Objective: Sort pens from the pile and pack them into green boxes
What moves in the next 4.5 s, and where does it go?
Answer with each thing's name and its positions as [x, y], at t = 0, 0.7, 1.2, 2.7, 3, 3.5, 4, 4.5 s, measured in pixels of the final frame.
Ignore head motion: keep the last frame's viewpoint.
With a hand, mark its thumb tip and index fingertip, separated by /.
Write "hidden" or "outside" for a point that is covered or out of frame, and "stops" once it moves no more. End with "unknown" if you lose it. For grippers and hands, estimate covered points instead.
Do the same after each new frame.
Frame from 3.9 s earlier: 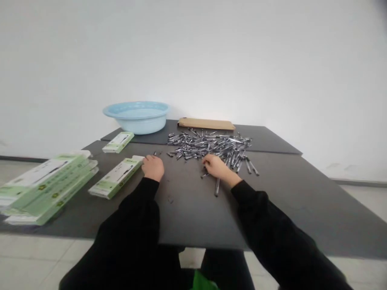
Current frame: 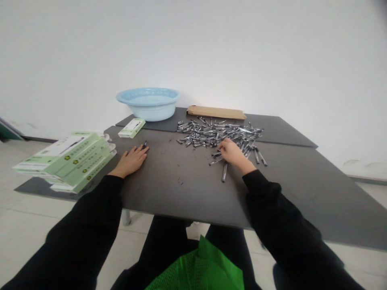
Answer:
clear pen with black grip: [224, 172] [225, 173] [229, 170] [204, 147] hidden hidden hidden hidden
clear pen with black grip: [216, 161] [216, 161] [216, 161] [216, 161] [212, 158] [207, 161] stops
left hand: [145, 155]/[148, 148] [151, 154]/[147, 146] [154, 150]/[151, 140] [207, 142]/[207, 150] [207, 143]/[207, 151] [206, 141]/[206, 150] [204, 142]/[205, 149] [201, 141]/[201, 148]
right hand: [224, 148]/[218, 151] [223, 163]/[230, 168] [228, 174]/[232, 181] [223, 156]/[222, 153] [218, 160]/[223, 149] [213, 158]/[217, 147] [265, 145]/[270, 142] [237, 142]/[241, 138]

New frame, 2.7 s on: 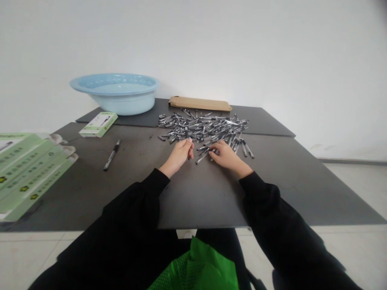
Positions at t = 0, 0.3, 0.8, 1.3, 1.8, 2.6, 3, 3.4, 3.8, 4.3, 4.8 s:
clear pen with black grip: [190, 145] hidden hidden hidden hidden hidden hidden hidden [195, 150] [200, 151] [202, 150]
thin pen refill: hidden hidden hidden hidden hidden hidden [244, 136] [244, 136] [243, 134] [228, 131] [232, 130]
clear pen with black grip: [202, 157] [200, 156] [194, 160] stops
left hand: [193, 138]/[193, 148] [193, 139]/[193, 148] [191, 138]/[192, 147] [189, 138]/[191, 147] [186, 137]/[187, 146] [190, 140]/[190, 149] [192, 141]/[192, 151] [195, 143]/[194, 152] [199, 146]/[198, 156] [205, 152]/[203, 159] [205, 153]/[203, 160]
right hand: [211, 152]/[210, 148] [206, 157]/[211, 144] [200, 156]/[204, 143] [251, 137]/[255, 134] [224, 136]/[228, 131] [212, 148]/[215, 139] [226, 147]/[226, 141] [231, 146]/[228, 145] [239, 138]/[237, 134] [226, 131]/[229, 133] [228, 130]/[231, 133]

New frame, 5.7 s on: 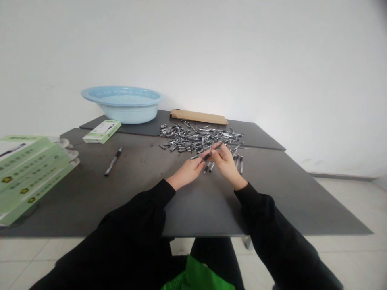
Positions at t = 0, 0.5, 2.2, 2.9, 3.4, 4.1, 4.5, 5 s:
clear pen with black grip: [202, 160] [202, 159] [157, 131] [174, 143] [175, 144] stops
left hand: [204, 163]/[205, 167] [205, 162]/[206, 166] [161, 133]/[164, 140] [179, 142]/[178, 150] [180, 144]/[179, 152] [181, 144]/[178, 153] stops
right hand: [211, 150]/[213, 150] [210, 151]/[210, 151] [209, 161]/[203, 160] [200, 158]/[199, 159] stops

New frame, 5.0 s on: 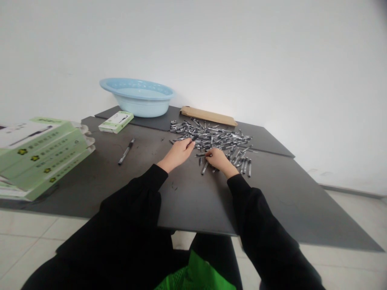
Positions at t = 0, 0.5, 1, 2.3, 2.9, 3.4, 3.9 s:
clear pen with black grip: [188, 143] [189, 143] [189, 143] [197, 152] stops
left hand: [194, 143]/[191, 150] [195, 144]/[192, 151] [195, 143]/[192, 150] [197, 152]/[193, 157] stops
right hand: [208, 158]/[204, 157] [206, 158]/[204, 156] [210, 158]/[205, 156] [210, 152]/[209, 152] [211, 150]/[212, 148] stops

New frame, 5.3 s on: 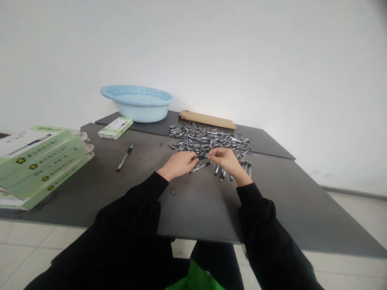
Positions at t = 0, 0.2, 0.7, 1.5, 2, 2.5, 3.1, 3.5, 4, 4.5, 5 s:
clear pen with black grip: [197, 158] [197, 158] [200, 157] [200, 158] [201, 158] [202, 157] [182, 152] [184, 153] [186, 152] [189, 154] [192, 156]
left hand: [198, 160]/[194, 163] [197, 155]/[196, 163] [202, 157]/[200, 160] [204, 155]/[199, 160] [201, 154]/[197, 156] [203, 157]/[202, 163] [190, 146]/[190, 152] [191, 148]/[191, 154] [192, 151]/[192, 157] [195, 156]/[195, 161] [197, 159]/[197, 164]
right hand: [207, 157]/[208, 157] [207, 156]/[209, 155] [208, 152]/[209, 156] [210, 150]/[210, 153] [212, 149]/[212, 152] [212, 149]/[212, 153] [203, 159]/[201, 160] [199, 160]/[200, 160] [200, 161]/[200, 164] [215, 145]/[212, 144] [215, 146]/[214, 146]

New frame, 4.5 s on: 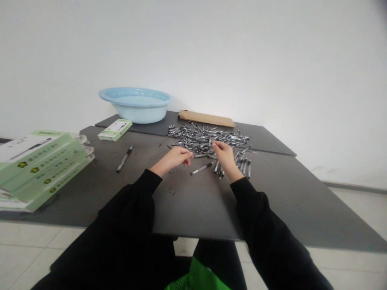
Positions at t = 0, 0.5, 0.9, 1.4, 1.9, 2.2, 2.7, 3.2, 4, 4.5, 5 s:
clear pen with black grip: [187, 154] [190, 155] [191, 155] [191, 155] [191, 155] [191, 156] [192, 155] [191, 155] [113, 143] [120, 153] hidden
left hand: [194, 155]/[193, 160] [196, 158]/[196, 164] [197, 159]/[196, 164] [196, 158]/[196, 163] [197, 158]/[196, 164] [197, 158]/[196, 164] [196, 160]/[195, 165] [195, 159]/[194, 164] [116, 147]/[114, 150] [119, 155]/[116, 158] [126, 148]/[119, 145]
right hand: [213, 144]/[210, 143] [213, 145]/[212, 145] [209, 146]/[208, 147] [214, 144]/[213, 145] [214, 144]/[213, 145] [209, 147]/[208, 148] [208, 148]/[208, 148] [206, 149]/[207, 149] [213, 147]/[209, 150] stops

